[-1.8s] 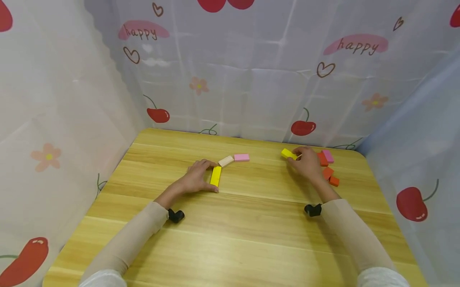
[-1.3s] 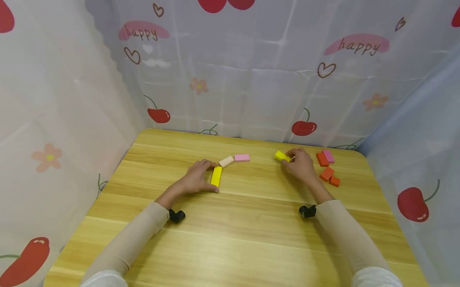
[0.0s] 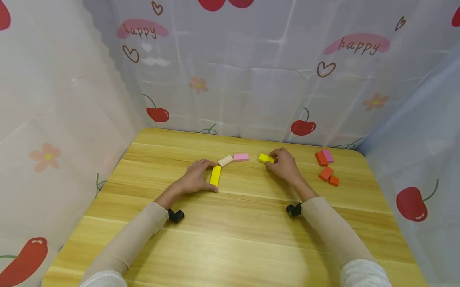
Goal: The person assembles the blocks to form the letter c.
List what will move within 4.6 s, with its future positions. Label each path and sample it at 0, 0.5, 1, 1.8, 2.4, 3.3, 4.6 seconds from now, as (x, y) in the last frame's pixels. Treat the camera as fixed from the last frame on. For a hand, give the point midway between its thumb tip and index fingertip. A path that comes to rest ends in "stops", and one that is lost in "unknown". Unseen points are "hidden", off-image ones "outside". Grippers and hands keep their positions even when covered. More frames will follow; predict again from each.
yellow rectangular block: (267, 159) (261, 158) (259, 158) stops
right hand: (270, 160) (265, 160) (262, 160) (260, 160) (264, 160) (304, 158) (325, 160)

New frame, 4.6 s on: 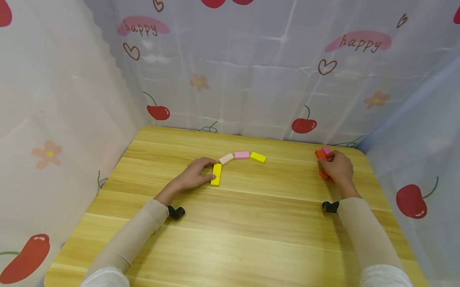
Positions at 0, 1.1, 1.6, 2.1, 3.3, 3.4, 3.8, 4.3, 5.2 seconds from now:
red-orange rectangular block: (321, 156) (319, 157) (316, 157) (307, 158) (285, 167) (282, 168) (272, 175) (259, 183) (237, 190)
right hand: (326, 159) (325, 160) (320, 160) (312, 160) (290, 171) (287, 172) (276, 178) (264, 187) (242, 193)

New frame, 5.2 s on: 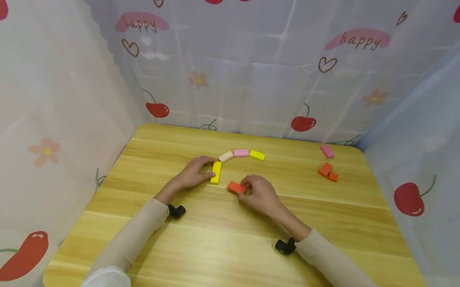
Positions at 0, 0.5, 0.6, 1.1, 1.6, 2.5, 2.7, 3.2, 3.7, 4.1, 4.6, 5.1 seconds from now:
red-orange rectangular block: (236, 188) (229, 190) (228, 190) (224, 191) (222, 192) stops
right hand: (241, 191) (234, 192) (233, 192) (228, 194) (225, 196) (223, 196) (223, 196) (231, 196) (260, 182) (285, 173) (313, 167) (328, 164)

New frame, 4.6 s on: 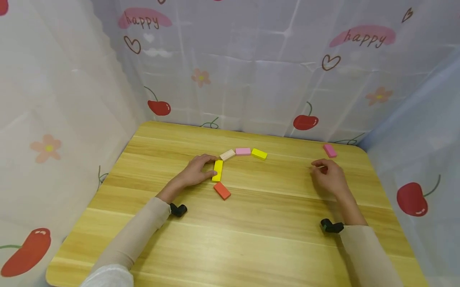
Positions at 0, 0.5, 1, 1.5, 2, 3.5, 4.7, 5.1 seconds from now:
red-orange rectangular block: (327, 169) (326, 169) (326, 169) (323, 166) (322, 166) (313, 169) (295, 175) (289, 177)
right hand: (315, 166) (330, 163) (332, 165) (328, 166) (327, 166) (318, 170) (300, 175) (294, 178)

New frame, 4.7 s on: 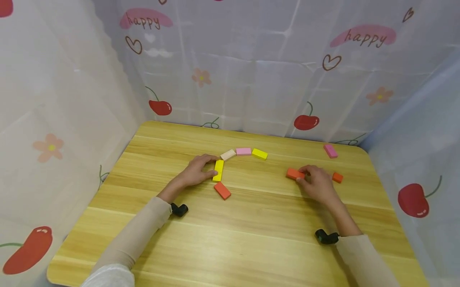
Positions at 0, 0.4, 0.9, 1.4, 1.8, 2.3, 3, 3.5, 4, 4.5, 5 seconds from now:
red-orange rectangular block: (295, 175) (289, 177) (278, 181) (269, 186) (262, 187) (257, 190) (245, 195) (241, 198) stops
right hand: (301, 175) (294, 178) (283, 182) (274, 186) (266, 187) (261, 191) (249, 196) (245, 200) (243, 202) (243, 202) (247, 197)

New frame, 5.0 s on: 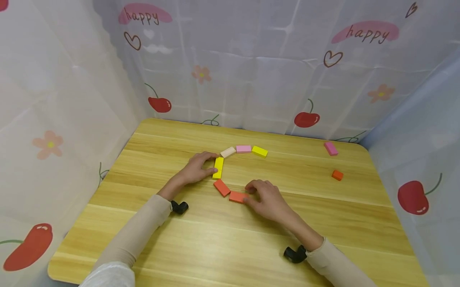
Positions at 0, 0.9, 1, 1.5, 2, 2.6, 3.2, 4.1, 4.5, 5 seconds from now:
bright pink rectangular block: (331, 148) (331, 148) (331, 148) (331, 148) (331, 148) (331, 148) (330, 149) (329, 151) (327, 151) (322, 153)
right hand: (246, 195) (304, 159) (309, 158) (326, 151) (338, 151) (335, 152) (336, 153) (335, 154) (332, 154) (325, 154)

